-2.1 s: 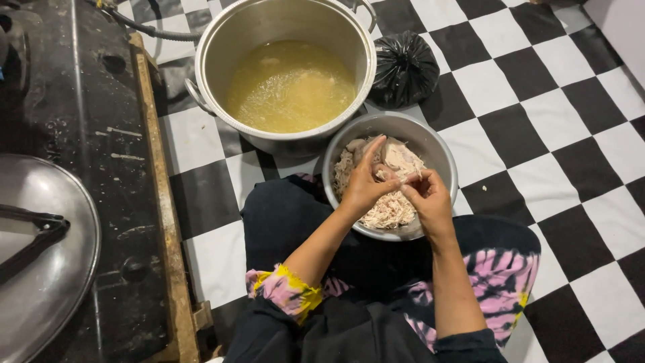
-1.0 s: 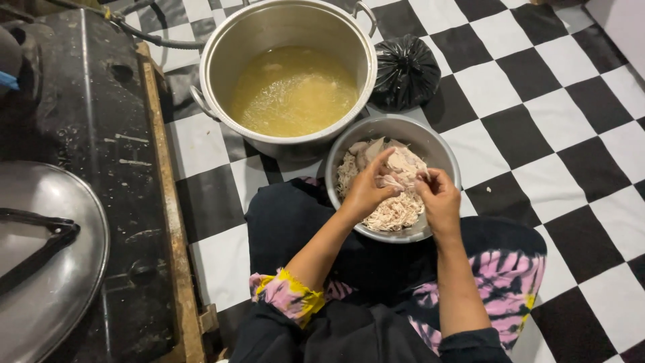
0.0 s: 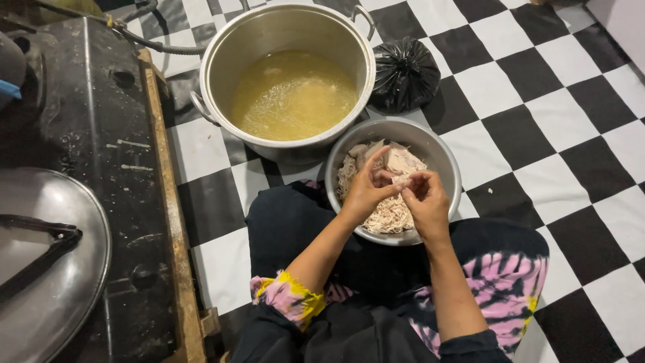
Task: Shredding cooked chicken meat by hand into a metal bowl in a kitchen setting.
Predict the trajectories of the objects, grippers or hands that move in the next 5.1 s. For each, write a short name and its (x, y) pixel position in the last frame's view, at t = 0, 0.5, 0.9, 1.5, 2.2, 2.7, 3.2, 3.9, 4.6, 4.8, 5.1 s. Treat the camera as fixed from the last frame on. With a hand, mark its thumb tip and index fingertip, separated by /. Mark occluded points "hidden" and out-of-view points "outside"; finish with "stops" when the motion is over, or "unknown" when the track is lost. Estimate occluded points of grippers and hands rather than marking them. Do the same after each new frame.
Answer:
small piece of cooked chicken: (399, 182) (400, 185) (402, 190) (406, 193) (406, 191) (404, 190) (407, 190) (409, 193) stops
left hand: (402, 190)/(387, 147) (398, 191)/(384, 152) (400, 195)/(385, 156) (401, 197)/(380, 159) (403, 198)/(377, 159) (405, 199)/(381, 155) (405, 198)/(379, 154) (402, 198)/(375, 154) (405, 200)/(381, 156) stops
right hand: (404, 192)/(411, 179) (407, 195)/(408, 186) (415, 194)/(410, 189) (416, 196)/(416, 187) (407, 198)/(410, 190) (426, 193)/(419, 186) (420, 198)/(414, 187) (419, 198)/(417, 191) (406, 204)/(411, 194) (415, 201)/(414, 189) (406, 203)/(411, 193)

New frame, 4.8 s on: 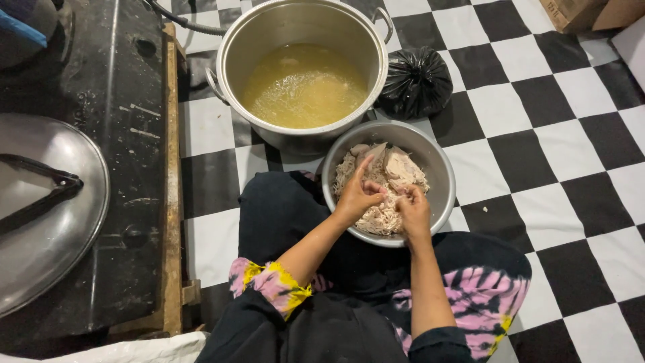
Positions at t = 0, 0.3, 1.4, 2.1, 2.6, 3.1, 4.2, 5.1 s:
large cooked chicken chunk: (401, 166) (401, 166) (401, 166) (401, 166) (401, 166) (392, 149) stops
left hand: (385, 198)/(369, 155) (386, 198)/(369, 154) (382, 200)/(385, 162) (368, 174)/(369, 174) (473, 242)/(467, 221) (475, 218)/(460, 211) (363, 176)/(362, 176) (383, 183)/(381, 175)
right hand: (396, 202)/(397, 191) (387, 203)/(393, 194) (390, 200)/(398, 188) (417, 203)/(414, 198) (405, 186)/(408, 181) (395, 168)/(397, 143) (410, 188)/(414, 183) (420, 180)/(419, 169)

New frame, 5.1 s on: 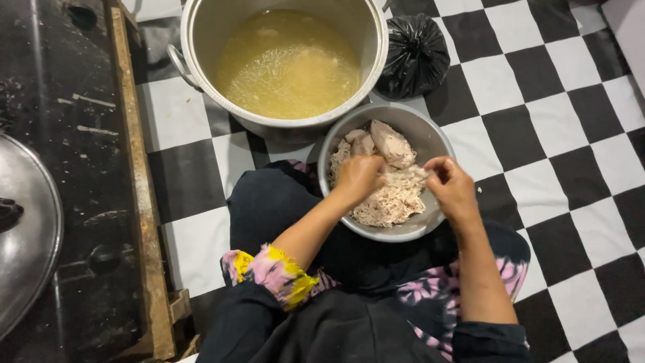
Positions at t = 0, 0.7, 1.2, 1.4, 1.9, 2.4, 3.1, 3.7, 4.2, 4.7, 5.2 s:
pale strip of cooked chicken: hidden hidden hidden (378, 123) (397, 176) (401, 174) stops
left hand: (382, 182)/(379, 173) (352, 172)/(353, 175) (352, 167)/(353, 174) (350, 159)/(353, 162) (393, 183)/(396, 166) (390, 166)/(389, 154) (398, 177)/(400, 144) (401, 181)/(402, 142) (400, 181)/(405, 147) stops
right hand: (426, 182)/(425, 171) (396, 187)/(400, 183) (351, 138)/(357, 136) (373, 135)/(377, 129) (389, 189)/(397, 168) (405, 186)/(416, 174) (412, 183)/(412, 174) (405, 183)/(411, 174) (409, 183)/(412, 177) (409, 183)/(412, 177) (415, 181)/(413, 172)

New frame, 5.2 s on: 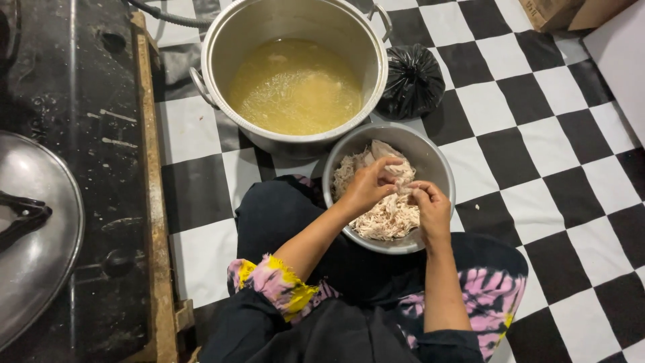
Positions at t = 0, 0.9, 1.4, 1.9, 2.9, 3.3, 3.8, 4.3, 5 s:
left hand: (397, 192)/(403, 161) (398, 192)/(400, 154) (397, 191)/(398, 151) (398, 192)/(397, 151) (394, 189)/(392, 147) (391, 188)/(393, 159) (399, 193)/(404, 165) (402, 189)/(399, 153) (374, 182)/(382, 171)
right hand: (412, 192)/(410, 183) (402, 193)/(410, 182) (399, 194)/(407, 182) (399, 193)/(406, 184) (399, 192)/(408, 181) (413, 190)/(411, 179) (406, 195)/(415, 171) (404, 191)/(412, 179) (397, 203)/(401, 194)

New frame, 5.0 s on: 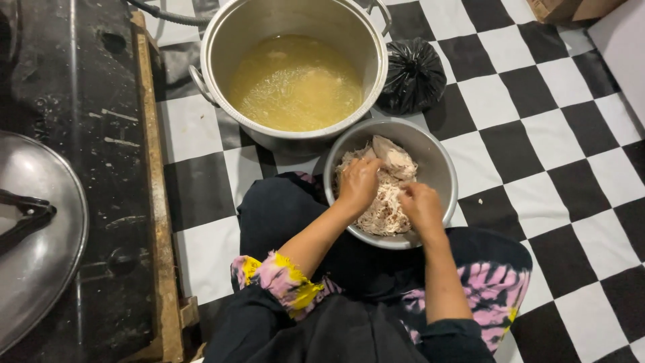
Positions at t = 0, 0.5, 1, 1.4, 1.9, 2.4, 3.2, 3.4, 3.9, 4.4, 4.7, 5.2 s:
pale strip of cooked chicken: (399, 187) (395, 182) (406, 181) (403, 177) (403, 179) (406, 175) (406, 175) (406, 172) (408, 177) stops
left hand: (375, 176)/(383, 165) (390, 190)/(390, 168) (397, 184)/(395, 155) (398, 186)/(398, 155) (399, 182)/(395, 146) (396, 174)/(388, 138) (397, 177)/(390, 138) (400, 179)/(393, 141) (402, 178)/(392, 139) (403, 182)/(393, 138) (396, 177)/(393, 141) (403, 182)/(399, 144)
right hand: (399, 197)/(403, 188) (397, 190)/(401, 173) (412, 188)/(416, 176) (403, 187)/(410, 170) (405, 185)/(411, 174) (423, 182)/(428, 168) (418, 180)/(424, 162) (412, 181)/(423, 161) (414, 182)/(418, 166) (403, 180)/(418, 167) (417, 180)/(432, 168) (399, 187)/(417, 161)

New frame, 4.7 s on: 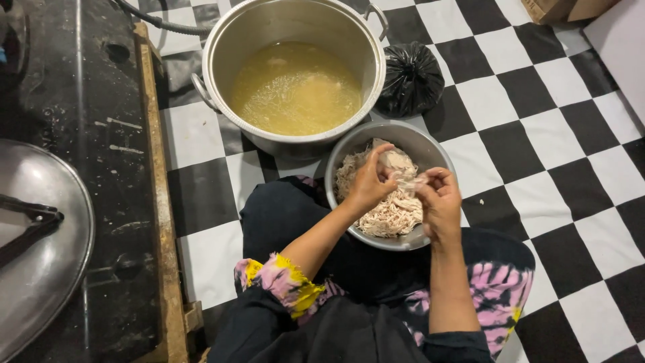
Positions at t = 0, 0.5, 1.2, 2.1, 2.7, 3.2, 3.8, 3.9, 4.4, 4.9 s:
pale strip of cooked chicken: (407, 185) (405, 182) (405, 185) (399, 185) (397, 186) (396, 185) (397, 190) (394, 192) (401, 190) (412, 189)
left hand: (395, 181)/(392, 145) (402, 186)/(397, 148) (401, 187)/(399, 147) (401, 188)/(389, 141) (396, 187)/(382, 141) (394, 188)/(382, 141) (375, 189)/(379, 175) (376, 189)/(382, 175) (399, 196)/(395, 161) (403, 192)/(398, 158)
right hand: (415, 184)/(431, 171) (398, 191)/(416, 165) (404, 193)/(411, 184) (397, 190)/(406, 178) (397, 191)/(403, 182) (395, 190)/(400, 184) (411, 198)/(409, 186) (407, 198)/(408, 189) (406, 191)/(407, 186) (424, 188)/(421, 180)

